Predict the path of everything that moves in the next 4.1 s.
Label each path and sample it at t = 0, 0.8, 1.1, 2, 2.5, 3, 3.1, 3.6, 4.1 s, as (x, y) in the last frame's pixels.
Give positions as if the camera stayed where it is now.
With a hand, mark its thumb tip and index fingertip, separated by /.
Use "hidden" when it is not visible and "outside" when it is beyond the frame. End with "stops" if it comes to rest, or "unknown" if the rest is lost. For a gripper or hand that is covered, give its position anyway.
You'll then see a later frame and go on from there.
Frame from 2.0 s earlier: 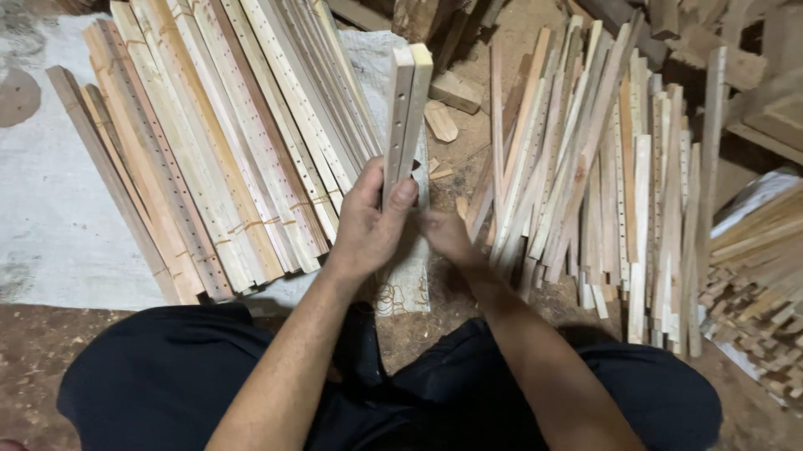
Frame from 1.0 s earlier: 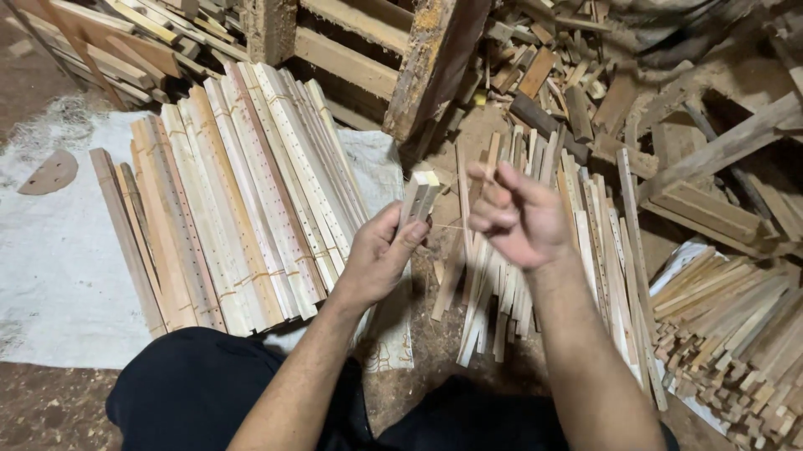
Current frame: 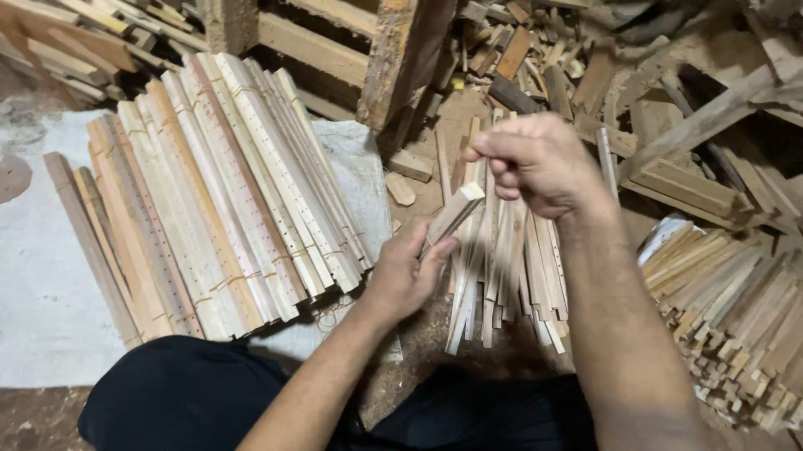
pair of pale drilled wooden sticks: (442, 225) (370, 200) (315, 208) (447, 187) (375, 197) (336, 187) (331, 182) (337, 188) (377, 204)
tan rubber band: (459, 188) (368, 210) hidden hidden hidden hidden hidden hidden hidden
left hand: (453, 244)/(451, 233) (386, 209)/(387, 193) (316, 179)/(328, 175) (407, 219)/(400, 188) (377, 216)/(378, 194) (342, 207)/(340, 186) (339, 208)/(339, 187) (346, 211)/(344, 192) (380, 219)/(381, 198)
right hand: (486, 136)/(483, 153) (450, 220)/(448, 213) (367, 308)/(365, 314) (425, 240)/(419, 231) (386, 276)/(377, 267) (357, 299)/(367, 280) (355, 294)/(366, 281) (378, 277)/(374, 295) (401, 291)/(398, 291)

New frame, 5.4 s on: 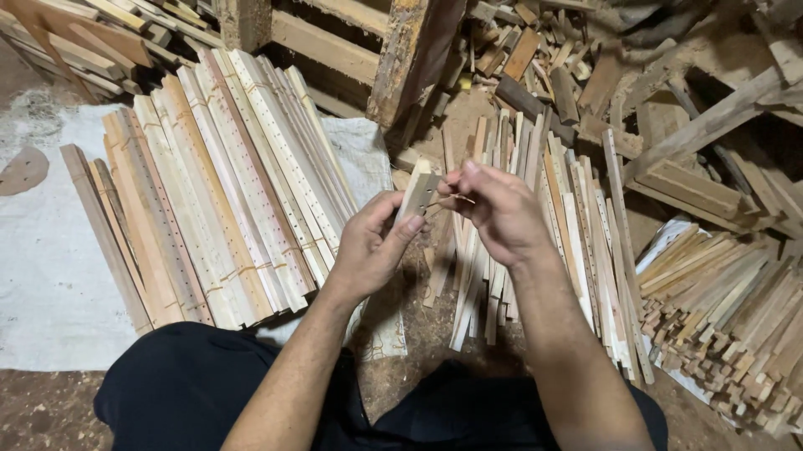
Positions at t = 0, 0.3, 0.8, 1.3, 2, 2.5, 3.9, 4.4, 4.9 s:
pair of pale drilled wooden sticks: (413, 207) (421, 229) (407, 217) (427, 217) (402, 214) (321, 191) (177, 224) (180, 238) (180, 238)
tan rubber band: (439, 200) (421, 226) (449, 247) (429, 236) (396, 218) (292, 136) (124, 150) hidden hidden
left hand: (422, 220)/(424, 209) (440, 228)/(438, 215) (421, 226)/(419, 216) (449, 235)/(445, 224) (415, 220)/(412, 203) (310, 165)/(300, 155) (213, 279)/(195, 273) (277, 239)/(275, 226) (429, 250)/(427, 243)
right hand: (472, 165)/(467, 189) (435, 184)/(420, 187) (482, 214)/(483, 223) (380, 279)/(384, 279) (397, 281)/(389, 276) (354, 317)/(352, 308) (226, 311)/(232, 314) (300, 296)/(286, 294) (463, 273)/(463, 265)

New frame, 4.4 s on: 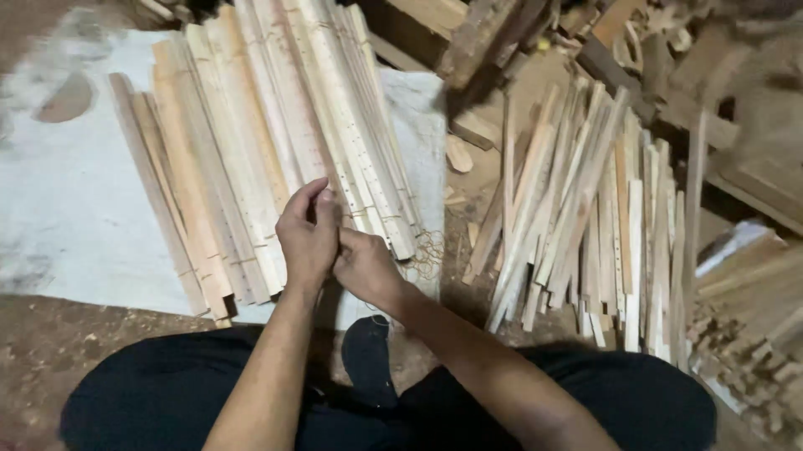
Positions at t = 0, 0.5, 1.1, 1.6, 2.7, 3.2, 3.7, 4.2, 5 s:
pair of brown drilled wooden sticks: hidden (527, 185) (527, 185) (524, 181) (583, 184) (562, 157) (481, 168) (454, 178) (467, 181)
left hand: (327, 196)/(327, 180) (483, 229)/(481, 219) (476, 233)/(479, 232) (491, 236)/(482, 245) (524, 252)/(525, 247) (517, 222)/(512, 206) (495, 205)/(492, 177) (462, 218)/(455, 193) (489, 200)/(485, 166)
right hand: (343, 260)/(330, 255) (509, 255)/(510, 247) (479, 251)/(489, 261) (516, 246)/(506, 247) (557, 248)/(549, 242) (500, 268)/(498, 246) (422, 292)/(424, 285) (425, 282)/(430, 284) (468, 225)/(465, 223)

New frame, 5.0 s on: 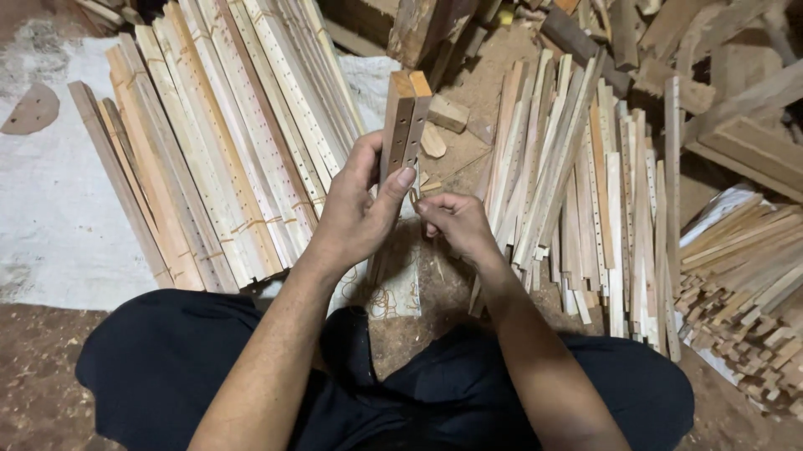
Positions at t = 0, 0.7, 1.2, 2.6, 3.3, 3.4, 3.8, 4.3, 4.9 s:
pair of brown drilled wooden sticks: (398, 157) (421, 172) (436, 168) (429, 158) (354, 184) (441, 179) (535, 125) (416, 151) (413, 150)
tan rubber band: (415, 198) (436, 109) (485, 130) (418, 174) (617, 174) (649, 174) hidden hidden hidden
left hand: (409, 171)/(404, 137) (432, 202)/(399, 118) (439, 203)/(436, 190) (451, 189)/(429, 137) (219, 159)/(243, 132) (276, 181)/(302, 157) (451, 190)/(451, 173) (433, 166)/(429, 142) (448, 174)/(431, 142)
right hand: (424, 205)/(422, 203) (429, 175)/(434, 179) (569, 78)/(518, 71) (463, 193)/(463, 164) (486, 205)/(455, 210) (528, 177)/(513, 184) (482, 192)/(491, 178) (412, 241)/(405, 234) (411, 240)/(410, 235)

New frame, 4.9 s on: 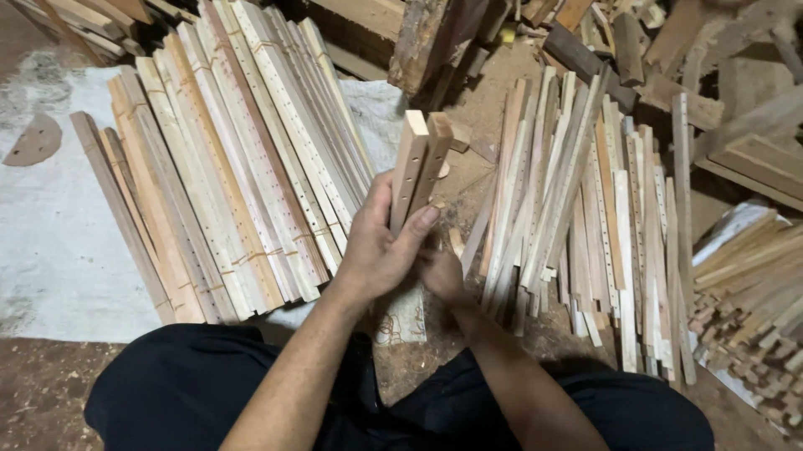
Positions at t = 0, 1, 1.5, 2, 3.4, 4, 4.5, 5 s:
pair of brown drilled wooden sticks: (413, 188) (430, 212) (417, 195) (447, 211) (311, 171) (292, 119) (298, 133) (298, 133)
tan rubber band: hidden (477, 192) (440, 242) (483, 181) (241, 80) (245, 61) hidden hidden
left hand: (448, 216)/(430, 182) (443, 246)/(447, 225) (437, 223)/(433, 185) (465, 241)/(457, 210) (296, 145)/(254, 122) (322, 210)/(318, 199) (339, 208)/(338, 202) (463, 240)/(467, 238)
right hand: (414, 263)/(412, 258) (533, 154)/(506, 167) (429, 291)/(415, 293) (535, 133)/(525, 145) (378, 322)/(379, 300) (334, 210)/(336, 204) (346, 204)/(343, 194) (506, 271)/(511, 270)

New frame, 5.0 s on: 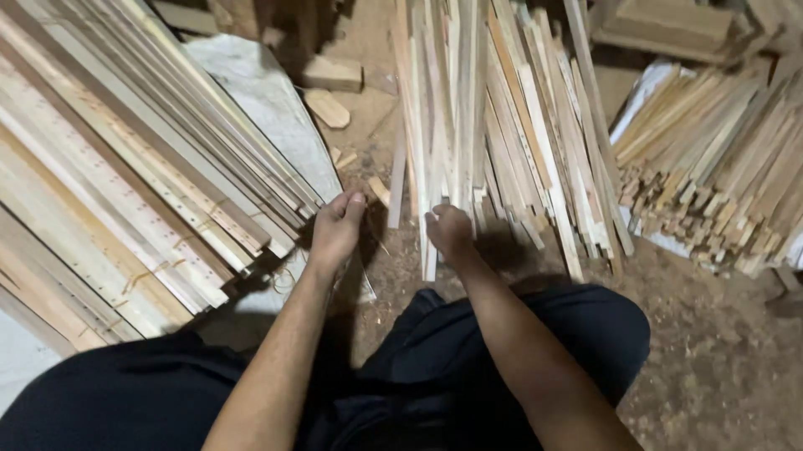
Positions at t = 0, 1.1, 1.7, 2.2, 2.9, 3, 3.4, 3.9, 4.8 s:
pair of cream and pinkish drilled sticks: hidden (408, 119) (373, 115) (374, 110) (401, 131) (402, 122) (402, 114) (412, 104) (322, 113)
left hand: (357, 198)/(364, 194) (398, 216)/(394, 224) (367, 209)/(375, 209) (368, 209)/(374, 208) (378, 206)/(392, 212) (379, 207)/(391, 210) (399, 219)/(390, 202) (402, 228)/(395, 202) (336, 162)/(341, 154)
right hand: (426, 211)/(433, 208) (435, 209)/(434, 212) (407, 219)/(411, 219) (387, 208)/(408, 210) (417, 209)/(422, 210) (413, 212)/(416, 216) (405, 207)/(390, 214) (412, 197)/(410, 198) (361, 267)/(352, 255)

